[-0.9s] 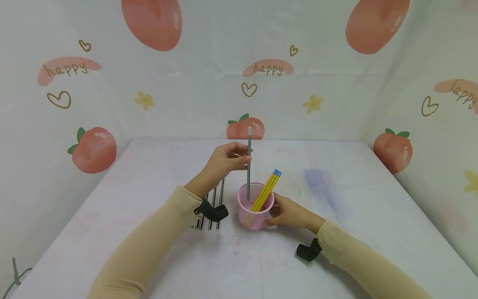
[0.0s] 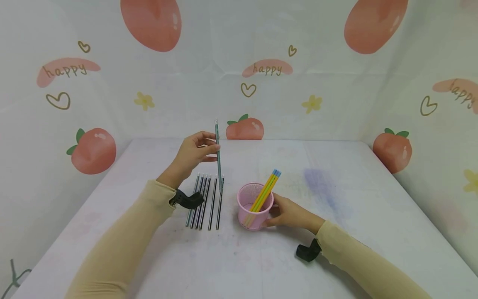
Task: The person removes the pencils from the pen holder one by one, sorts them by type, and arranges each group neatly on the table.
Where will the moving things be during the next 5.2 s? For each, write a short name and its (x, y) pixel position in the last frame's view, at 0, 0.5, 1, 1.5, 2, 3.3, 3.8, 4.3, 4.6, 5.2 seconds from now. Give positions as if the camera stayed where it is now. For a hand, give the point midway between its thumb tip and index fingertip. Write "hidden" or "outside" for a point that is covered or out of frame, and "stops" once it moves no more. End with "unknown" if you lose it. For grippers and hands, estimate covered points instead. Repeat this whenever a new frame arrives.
teal striped pencil: (219, 158) (200, 168) (192, 182) (188, 196) stops
left hand: (215, 142) (199, 150) (192, 165) (189, 181) (188, 185) (189, 186) (189, 186) (189, 186) (188, 185) (191, 170)

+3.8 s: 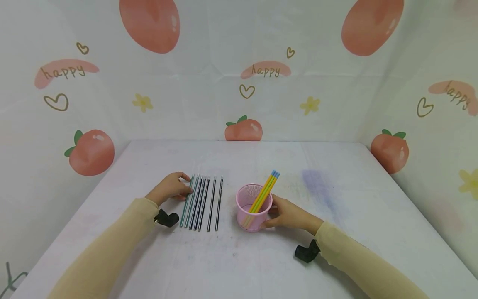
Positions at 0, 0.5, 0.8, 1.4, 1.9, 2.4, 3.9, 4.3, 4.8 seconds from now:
left hand: (187, 187) (188, 187) (187, 187) (190, 171) (220, 160) (251, 177) (266, 197) (266, 197) (264, 186)

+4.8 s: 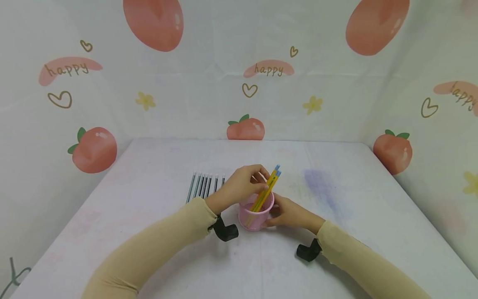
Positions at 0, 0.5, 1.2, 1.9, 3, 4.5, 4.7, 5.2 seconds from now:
yellow pencil with blue eraser: (264, 193) (257, 176) (230, 152) (205, 154) (184, 188) (182, 198) stops
left hand: (266, 186) (258, 168) (227, 139) (200, 138) (183, 174) (183, 186) stops

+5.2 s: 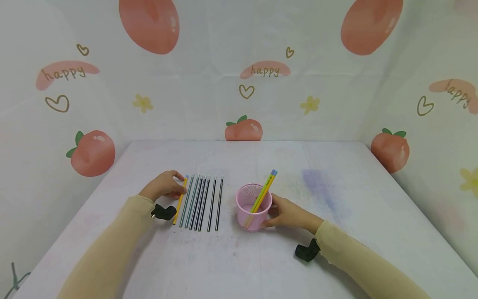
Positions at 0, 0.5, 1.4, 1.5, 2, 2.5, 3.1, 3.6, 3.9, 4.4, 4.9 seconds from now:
yellow pencil with blue eraser: (261, 199) (261, 199) (261, 199) (261, 199) (261, 199) (262, 199) (265, 205) (264, 195) (259, 182) (241, 157) (211, 148)
left hand: (181, 188) (188, 173) (245, 171) (248, 173) (262, 188) (265, 194) (267, 205) (264, 193) (259, 179) (238, 149) (208, 137)

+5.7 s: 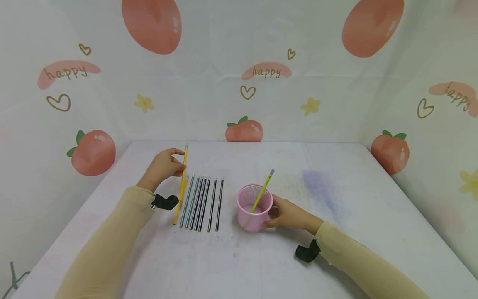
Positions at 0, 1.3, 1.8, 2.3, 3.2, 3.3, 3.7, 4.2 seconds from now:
yellow pencil with blue eraser: (184, 174) (174, 201) stops
left hand: (181, 161) (175, 190) (175, 190) (175, 189) (180, 170) (185, 166) (211, 156) (244, 172)

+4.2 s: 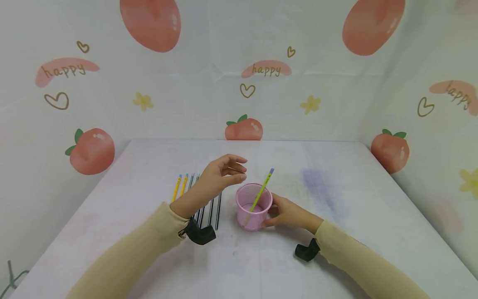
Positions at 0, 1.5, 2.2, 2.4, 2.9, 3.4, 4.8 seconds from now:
lime green pencil with purple eraser: (259, 196) (266, 203) (261, 183) (254, 176) (230, 151) (203, 149) (169, 187)
left hand: (244, 171) (269, 198) (260, 178) (253, 165) (225, 137) (196, 131) (169, 170)

